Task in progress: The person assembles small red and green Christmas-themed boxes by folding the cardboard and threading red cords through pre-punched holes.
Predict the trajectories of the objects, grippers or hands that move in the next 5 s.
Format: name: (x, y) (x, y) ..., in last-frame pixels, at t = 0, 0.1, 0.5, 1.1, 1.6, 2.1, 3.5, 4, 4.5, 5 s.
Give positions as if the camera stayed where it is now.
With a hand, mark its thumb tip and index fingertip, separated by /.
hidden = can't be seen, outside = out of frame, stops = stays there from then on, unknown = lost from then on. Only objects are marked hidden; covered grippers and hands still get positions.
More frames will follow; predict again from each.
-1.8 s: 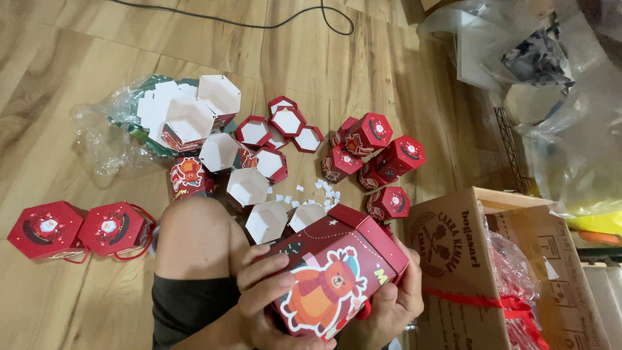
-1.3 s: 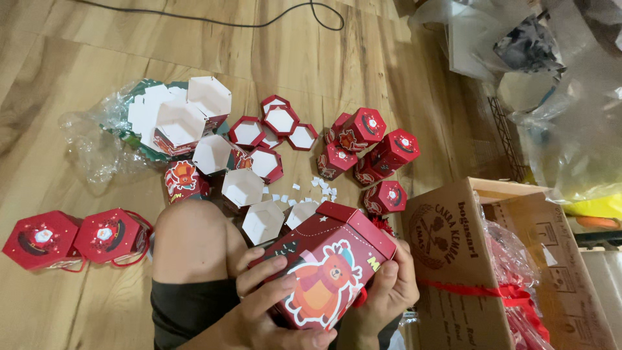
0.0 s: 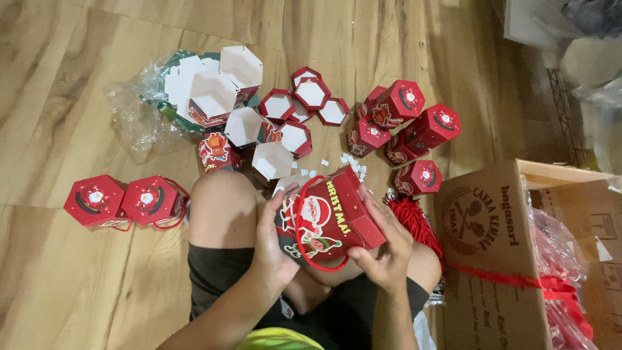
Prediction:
red hexagonal Christmas box with lid and cord handle: (328, 220) (330, 218) (333, 220) (336, 222) (332, 220) (327, 219) (153, 196) (73, 265) (127, 246) (127, 246)
left hand: (283, 199)/(298, 189) (284, 195)/(303, 187) (291, 199)/(312, 193) (293, 215)/(297, 196) (286, 211)/(300, 198) (288, 197)/(312, 195) (155, 216)/(143, 187) (51, 285)/(87, 272) (42, 279)/(34, 291) (258, 199)/(250, 175)
right hand: (347, 253)/(368, 203) (355, 262)/(369, 205) (357, 253)/(367, 208) (363, 241)/(374, 208) (342, 252)/(371, 212) (386, 284)/(366, 219) (246, 264)/(267, 190) (359, 215)/(369, 196) (370, 222)/(372, 212) (314, 252)/(318, 245)

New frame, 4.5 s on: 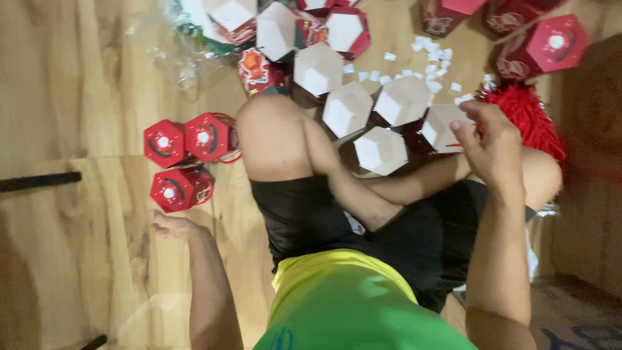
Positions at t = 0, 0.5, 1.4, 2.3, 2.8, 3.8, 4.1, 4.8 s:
red hexagonal Christmas box: (535, 51) (535, 51) (533, 46) (466, 87) (347, 65) (347, 134) (354, 111) (374, 79)
red hexagonal lid with Santa print: (557, 43) (557, 43) (586, 31) outside (434, 118) (418, 131) stops
red cord: hidden hidden hidden hidden hidden hidden outside (538, 136)
left hand: (154, 214)/(155, 221) (301, 126)/(285, 97) (363, 195)/(365, 175) (513, 136)/(486, 24) (306, 80)/(332, 44) (318, 136)/(349, 103) (319, 119)/(353, 101) (345, 104)/(361, 85)
right hand: (460, 129)/(464, 114) (386, 171)/(390, 163) (520, 58)/(602, 14) (562, 143)/(580, 48) (391, 153)/(434, 93) (541, 96)/(543, 96) (610, 111)/outside (582, 125)/(603, 125)

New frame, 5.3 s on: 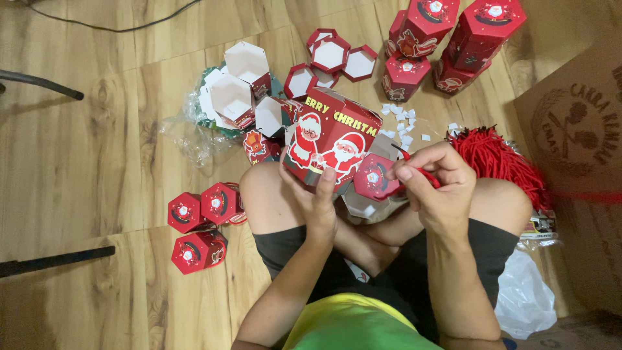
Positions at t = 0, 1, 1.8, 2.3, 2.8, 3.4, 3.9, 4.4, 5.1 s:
red hexagonal Christmas box: (330, 138) (335, 148) (339, 149) (340, 145) (338, 142) (348, 159) (350, 162) (358, 157) (348, 165)
red cord: (424, 178) (395, 171) (409, 175) (398, 172) (390, 188) (363, 216) (364, 200) (364, 195) (352, 204)
left hand: (336, 171)/(286, 153) (358, 189)/(282, 159) (362, 191)/(284, 160) (359, 187)/(283, 153) (334, 174)/(291, 137) (319, 161)/(314, 132) (335, 166)/(324, 136) (358, 191)/(339, 148) (349, 192)/(314, 138)
right hand: (401, 173)/(409, 166) (385, 164)/(381, 166) (388, 164)/(392, 163) (384, 170)/(382, 156) (409, 163)/(398, 149) (409, 162)/(381, 176) (382, 175)/(369, 187) (379, 172)/(367, 178) (365, 198)/(353, 199)

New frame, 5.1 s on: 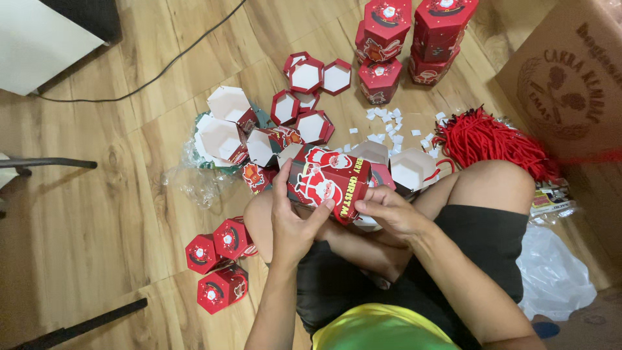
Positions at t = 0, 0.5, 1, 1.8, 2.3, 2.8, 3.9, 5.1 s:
red hexagonal Christmas box: (328, 183) (326, 188) (312, 175) (299, 196) (294, 208) (272, 217) (249, 206) (250, 171)
red cord: (342, 219) (343, 223) (324, 212) (296, 234) (277, 249) hidden (293, 240) (269, 216)
left hand: (334, 209)/(291, 165) (305, 204)/(295, 161) (269, 187)/(289, 169) (248, 208)/(266, 182) (245, 219)/(265, 185) (258, 208)/(278, 180) (257, 196)/(283, 169) (235, 206)/(278, 168)
right hand: (353, 210)/(343, 213) (350, 219)/(341, 218) (391, 179)/(389, 181) (330, 194)/(323, 197) (330, 232)/(327, 228) (318, 233)/(318, 228) (329, 223)/(306, 219) (295, 205)/(284, 208)

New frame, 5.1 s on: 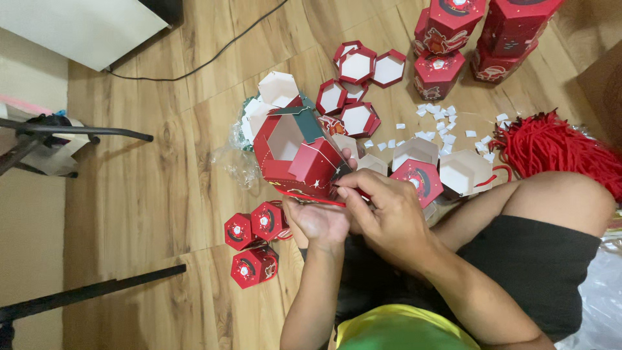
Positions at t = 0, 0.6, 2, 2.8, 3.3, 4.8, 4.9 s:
red hexagonal Christmas box: (299, 156) (311, 161) (337, 161) (336, 195) (359, 197) (358, 173) (350, 172)
red cord: (319, 200) (323, 209) (334, 215) (314, 239) hidden (342, 217) (340, 220)
left hand: (281, 188)/(326, 155) (275, 189)/(300, 167) (292, 184)/(317, 164) (279, 202)/(302, 166) (307, 201)/(328, 147) (307, 172)/(327, 153) (304, 172)/(323, 149)
right hand: (345, 193)/(334, 194) (349, 197)/(355, 204) (368, 190)/(364, 164) (430, 264)/(402, 238) (392, 242)/(409, 248) (399, 211)/(399, 230) (412, 206)/(397, 217)

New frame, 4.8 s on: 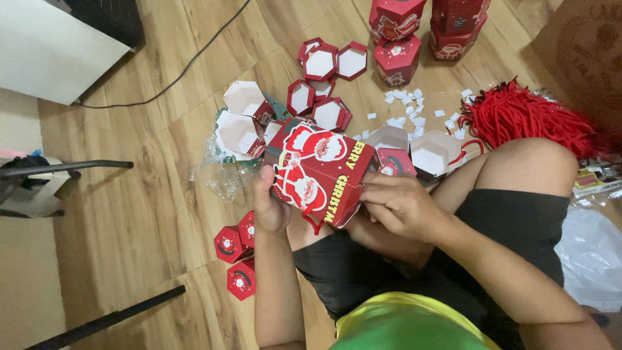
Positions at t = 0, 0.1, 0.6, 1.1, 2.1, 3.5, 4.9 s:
red hexagonal Christmas box: (319, 172) (312, 172) (287, 144) (280, 150) (299, 169) (293, 190) (280, 216)
red hexagonal lid with Santa print: (395, 165) (395, 165) (386, 168) (382, 164) (348, 154) (366, 154) (332, 174)
red cord: (312, 218) (309, 221) (311, 209) (314, 196) (330, 226) (312, 236) hidden
left hand: (270, 178)/(289, 156) (265, 179)/(283, 154) (317, 172)/(275, 125) (250, 170)/(251, 139) (282, 186)/(272, 140) (263, 228)/(232, 169) (297, 275)/(237, 244)
right hand: (360, 204)/(364, 222) (370, 198)/(358, 211) (387, 194)/(392, 153) (376, 196)/(384, 148) (323, 215)/(355, 106) (344, 227)/(390, 108) (325, 240)/(334, 128)

